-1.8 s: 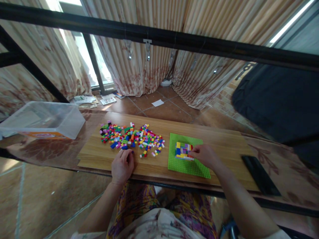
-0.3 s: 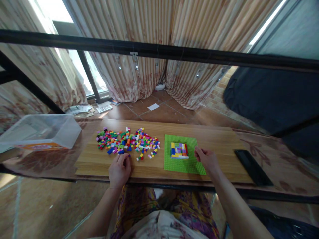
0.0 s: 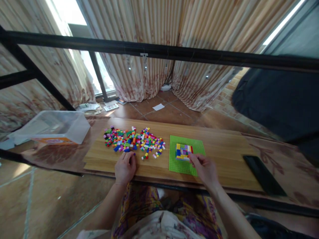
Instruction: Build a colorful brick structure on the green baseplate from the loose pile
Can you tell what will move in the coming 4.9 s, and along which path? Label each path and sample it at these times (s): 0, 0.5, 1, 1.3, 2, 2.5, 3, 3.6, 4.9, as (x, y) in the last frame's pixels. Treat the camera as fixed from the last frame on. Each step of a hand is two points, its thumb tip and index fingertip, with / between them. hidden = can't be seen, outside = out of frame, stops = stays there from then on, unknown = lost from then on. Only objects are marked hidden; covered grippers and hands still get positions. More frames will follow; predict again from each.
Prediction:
small yellow brick: (147, 155) (147, 155) (164, 155) (174, 155) (199, 156) (193, 156) stops
right hand: (190, 155)/(190, 164) (157, 157)/(155, 158) (148, 157)/(143, 156) (148, 155)/(144, 156) (199, 157)/(197, 155) (193, 155)/(191, 154) stops

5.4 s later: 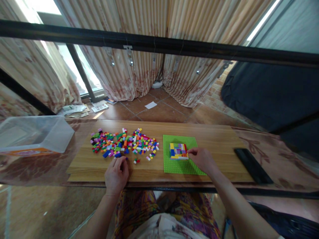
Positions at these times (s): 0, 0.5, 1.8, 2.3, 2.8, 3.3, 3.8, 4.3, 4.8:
small pink brick: (151, 156) (151, 156) (151, 156) (151, 156) (151, 156) (151, 156) (151, 158) (151, 160) (155, 174)
left hand: (126, 161)/(127, 159) (126, 162)/(127, 159) (126, 161)/(127, 159) (126, 162)/(127, 159) (126, 162)/(128, 160) (126, 162)/(128, 161) (126, 163)/(129, 160) (126, 162)/(128, 160) (149, 178)/(151, 175)
right hand: (190, 155)/(187, 155) (191, 154)/(188, 155) (185, 155)/(188, 156) (195, 149)/(194, 153) (173, 159)/(174, 149) (177, 154)/(176, 146) (149, 158)/(148, 158) (149, 161)/(147, 162) (155, 175)/(152, 174)

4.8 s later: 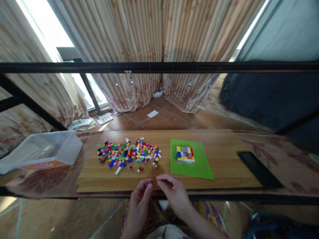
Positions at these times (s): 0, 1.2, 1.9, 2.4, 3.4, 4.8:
small pink brick: (158, 181) (191, 164) (188, 157) (188, 155) (186, 154) hidden
small white brick: hidden (161, 182) (149, 178) (148, 178) (149, 178) (161, 179)
left hand: (152, 185)/(154, 182) (162, 185)/(163, 186) (150, 180)/(150, 179) (150, 179)/(150, 178) (150, 180)/(151, 178) (162, 182)/(163, 181)
right hand: (158, 182)/(156, 181) (192, 165)/(190, 164) (190, 157)/(189, 157) (189, 158)/(191, 161) (186, 155)/(192, 162) (170, 181)/(167, 176)

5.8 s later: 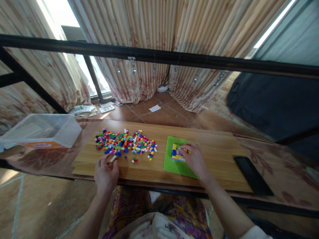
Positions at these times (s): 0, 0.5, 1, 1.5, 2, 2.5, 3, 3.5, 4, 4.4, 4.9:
green baseplate with brick structure: (182, 157) (182, 157) (182, 157) (182, 157) (182, 157) (182, 157) (182, 157) (182, 157) (182, 157) (182, 157) (175, 157)
long white brick: (113, 159) hidden hidden hidden hidden hidden hidden (120, 163) (147, 170) (174, 159) (173, 151)
left hand: (115, 161)/(111, 154) (118, 160)/(116, 155) (118, 160)/(117, 155) (119, 160)/(117, 155) (119, 160)/(117, 155) (119, 160)/(116, 155) (118, 159)/(119, 158) (121, 162)/(123, 160) (148, 171)/(148, 167) (160, 170)/(162, 162) (169, 162)/(171, 151)
right hand: (181, 148)/(180, 150) (178, 149)/(177, 148) (179, 147)/(178, 149) (179, 149)/(179, 148) (178, 148)/(178, 149) (178, 148)/(178, 149) (182, 144)/(182, 146) (170, 161)/(172, 149) (148, 175)/(147, 169) (176, 161)/(171, 159) (174, 151)/(172, 154)

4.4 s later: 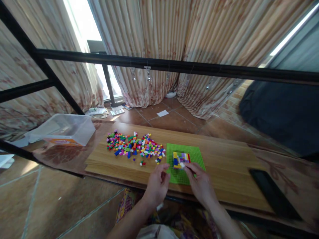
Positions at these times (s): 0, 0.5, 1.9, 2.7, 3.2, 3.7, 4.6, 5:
long white brick: (183, 165) (182, 157) stops
left hand: (169, 175)/(170, 167) (177, 167)/(180, 157) (176, 168)/(179, 157) (175, 167)/(178, 157) (158, 169)/(161, 158) (158, 166)/(158, 161) (139, 157)/(142, 153) (140, 158)/(142, 153)
right hand: (185, 167)/(180, 165) (183, 157)/(181, 160) (187, 154)/(186, 152) (184, 155)/(183, 153) (202, 164)/(200, 160) (208, 167)/(207, 163) stops

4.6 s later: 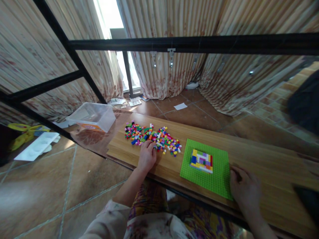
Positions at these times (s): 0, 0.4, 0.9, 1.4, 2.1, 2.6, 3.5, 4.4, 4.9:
magenta brick: hidden hidden hidden hidden (187, 168) (195, 181) (211, 179) (199, 156) (198, 156)
small green and yellow brick piece: hidden hidden hidden hidden (187, 173) (193, 185) (190, 184) (158, 158) (158, 158)
left hand: (154, 149)/(157, 145) (154, 149)/(157, 145) (168, 139)/(170, 138) (169, 137)/(170, 138) (190, 171)/(186, 168) (198, 181)/(193, 172) (193, 187)/(191, 180) (161, 160)/(159, 157) (161, 161)/(160, 157)
right hand: (233, 172)/(232, 168) (233, 172)/(231, 167) (232, 171)/(230, 167) (232, 170)/(229, 166) (235, 169)/(230, 165) (199, 183)/(192, 182) (218, 181)/(210, 176) (203, 157)/(198, 158) (201, 156)/(196, 158)

